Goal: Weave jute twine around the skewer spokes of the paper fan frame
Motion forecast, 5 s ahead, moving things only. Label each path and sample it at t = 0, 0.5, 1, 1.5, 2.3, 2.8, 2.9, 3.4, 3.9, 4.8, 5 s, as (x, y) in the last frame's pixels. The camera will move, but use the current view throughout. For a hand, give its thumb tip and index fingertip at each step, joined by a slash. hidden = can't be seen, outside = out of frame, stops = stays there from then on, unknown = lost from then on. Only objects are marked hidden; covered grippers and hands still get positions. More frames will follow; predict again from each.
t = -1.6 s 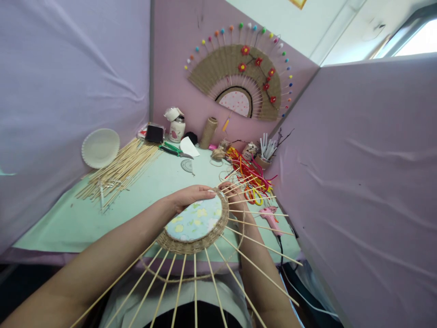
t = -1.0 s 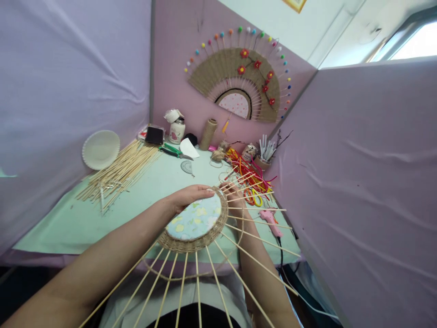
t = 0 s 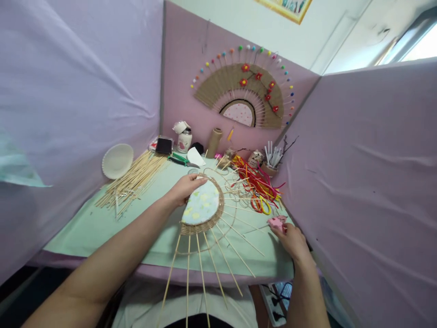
fan frame with skewer spokes: (204, 207) (197, 187) (204, 168) (208, 176) (202, 178) (199, 178) (198, 178) (198, 178) (198, 178) (192, 174) (189, 185)
pink hot glue gun: (277, 224) (282, 225) (335, 215) (331, 190) (311, 185) (308, 184) (308, 184) (307, 184) (310, 184) (309, 200) (290, 221)
left hand: (211, 180)/(208, 182) (217, 166)/(215, 164) (229, 166)/(231, 161) (229, 175)/(234, 171) (225, 176)/(231, 172) (226, 174)/(230, 168) (226, 174)/(229, 168) (226, 175)/(228, 169) (227, 175)/(229, 170) (221, 163)/(220, 159) (218, 169)/(219, 169)
right hand: (274, 227)/(282, 226) (281, 227)/(284, 231) (318, 215)/(301, 215) (307, 192)/(282, 198) (291, 184)/(270, 200) (288, 184)/(269, 201) (288, 184)/(268, 201) (288, 183)/(268, 201) (288, 182)/(269, 199) (294, 202)/(286, 212) (283, 221)/(285, 226)

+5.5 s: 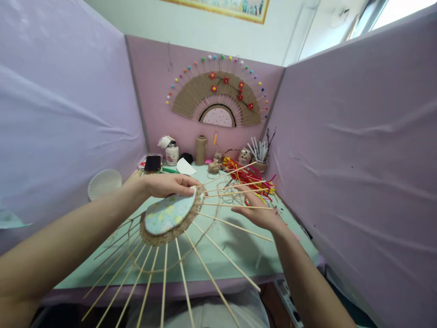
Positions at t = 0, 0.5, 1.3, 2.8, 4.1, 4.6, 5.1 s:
fan frame with skewer spokes: (171, 218) (148, 236) (153, 243) (161, 245) (166, 246) (166, 247) (172, 246)
pink hot glue gun: (273, 215) (260, 218) stops
jute twine strand: (229, 193) (219, 193) (218, 191) (219, 197) (214, 196) (226, 197) (222, 201)
left hand: (196, 195)/(203, 196) (177, 216)/(189, 218) (186, 231)/(191, 233) (190, 216)/(199, 193) (192, 214)/(204, 190) (193, 215)/(201, 188) (198, 214)/(205, 194)
right hand: (234, 207)/(232, 188) (224, 194)/(225, 193) (219, 171)/(213, 172) (242, 194)/(238, 193) (225, 174)/(219, 192) (249, 187)/(247, 191) (224, 185)/(218, 189)

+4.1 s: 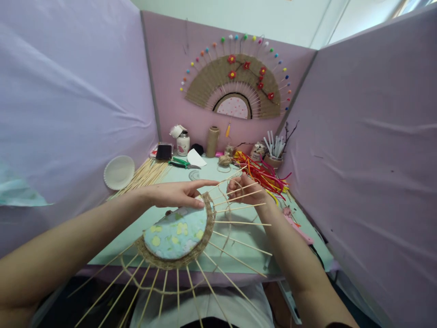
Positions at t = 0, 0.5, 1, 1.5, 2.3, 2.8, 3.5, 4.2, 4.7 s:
fan frame with skewer spokes: (177, 236) (177, 237) (182, 237) (188, 233) (193, 233) stops
jute twine strand: (232, 191) (245, 193) (240, 198) (243, 190) (240, 198) (238, 200) stops
left hand: (204, 207)/(217, 184) (206, 208)/(214, 181) (211, 208)/(216, 187) (213, 203)/(216, 205) (227, 199)/(225, 194) (226, 199)/(230, 185) (234, 198)/(231, 189) (233, 201)/(230, 192) (233, 201)/(231, 193)
right hand: (240, 168)/(232, 187) (265, 184)/(262, 188) (238, 180)/(231, 183) (262, 179)/(257, 170) (238, 184)/(237, 190) (238, 189)/(236, 194) (235, 190)/(235, 195) (232, 185)/(231, 190) (233, 188)/(234, 194)

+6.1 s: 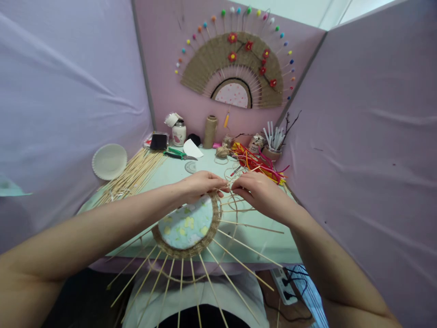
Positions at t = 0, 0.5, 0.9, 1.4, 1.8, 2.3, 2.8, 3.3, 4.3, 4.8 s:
jute twine strand: (233, 194) (233, 194) (234, 195) (238, 192) (240, 190) (238, 192) (239, 193) (239, 196) (238, 200) (236, 205)
left hand: (231, 183)/(230, 187) (229, 187)/(229, 186) (230, 188)/(228, 189) (228, 189)/(228, 191) (228, 184)/(227, 187) (228, 183)/(226, 177) (229, 185)/(224, 173) (227, 184)/(222, 173) (226, 182)/(222, 171) (217, 173)/(210, 173)
right hand: (234, 189)/(232, 193) (236, 190)/(233, 195) (238, 189)/(235, 195) (244, 185)/(241, 188) (254, 181)/(254, 182) (246, 189)/(247, 188) (245, 196)/(246, 197) (246, 199)/(244, 202) (239, 209)/(240, 211) (235, 213)/(236, 217)

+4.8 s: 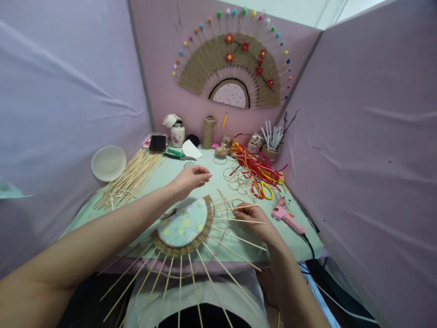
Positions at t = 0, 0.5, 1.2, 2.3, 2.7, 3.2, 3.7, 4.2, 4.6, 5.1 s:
fan frame with skewer spokes: (184, 226) (184, 226) (185, 225) (189, 227) (188, 227) (189, 218) (193, 209) (191, 210) (187, 205) (187, 207)
pink hot glue gun: (287, 217) (287, 217) (287, 217) (287, 217) (287, 217) (287, 217) (287, 217) (287, 217) (283, 212) (286, 205)
jute twine strand: (235, 205) (231, 209) (231, 205) (244, 179) (244, 175) (232, 176) (217, 176) (216, 180) (233, 186) (233, 186)
left hand: (215, 174)/(208, 173) (192, 172)/(183, 179) (217, 200)/(217, 197) (214, 184)/(221, 176) (213, 184)/(220, 176) (203, 173)/(208, 161) (189, 172)/(196, 160) (189, 167)/(194, 165) (182, 166)/(189, 161) (184, 168)/(189, 163)
right hand: (234, 213)/(234, 216) (230, 216)/(230, 219) (229, 216)/(229, 220) (268, 157)/(270, 169) (266, 148)/(266, 158) (239, 180)/(240, 186) (216, 179)/(221, 186) (221, 184)/(221, 187) (280, 214)/(282, 207) (291, 208)/(292, 211)

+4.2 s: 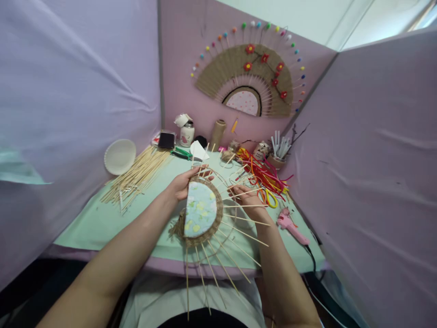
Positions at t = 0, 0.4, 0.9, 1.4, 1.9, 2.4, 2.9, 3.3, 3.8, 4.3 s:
fan frame with skewer spokes: (202, 211) (198, 206) (198, 208) (197, 205) (189, 203) (195, 211) stops
pink hot glue gun: (290, 226) (290, 221) (291, 215) (291, 202) (295, 214) stops
jute twine strand: (228, 183) (244, 192) (244, 192) (244, 192) (221, 174) (223, 176) (219, 176) (231, 168) stops
left hand: (202, 168)/(207, 167) (195, 167)/(202, 162) (196, 168)/(202, 164) (197, 165)/(205, 161) (196, 158)/(204, 156) (200, 168)/(207, 167) (199, 168)/(207, 168) (200, 170)/(207, 170) stops
right hand: (232, 188)/(231, 191) (285, 223)/(287, 217) (296, 219)/(296, 221) (285, 197)/(286, 193) (221, 158)/(214, 160) (221, 167)/(218, 169) (220, 172)/(219, 170) (236, 165)/(239, 163) stops

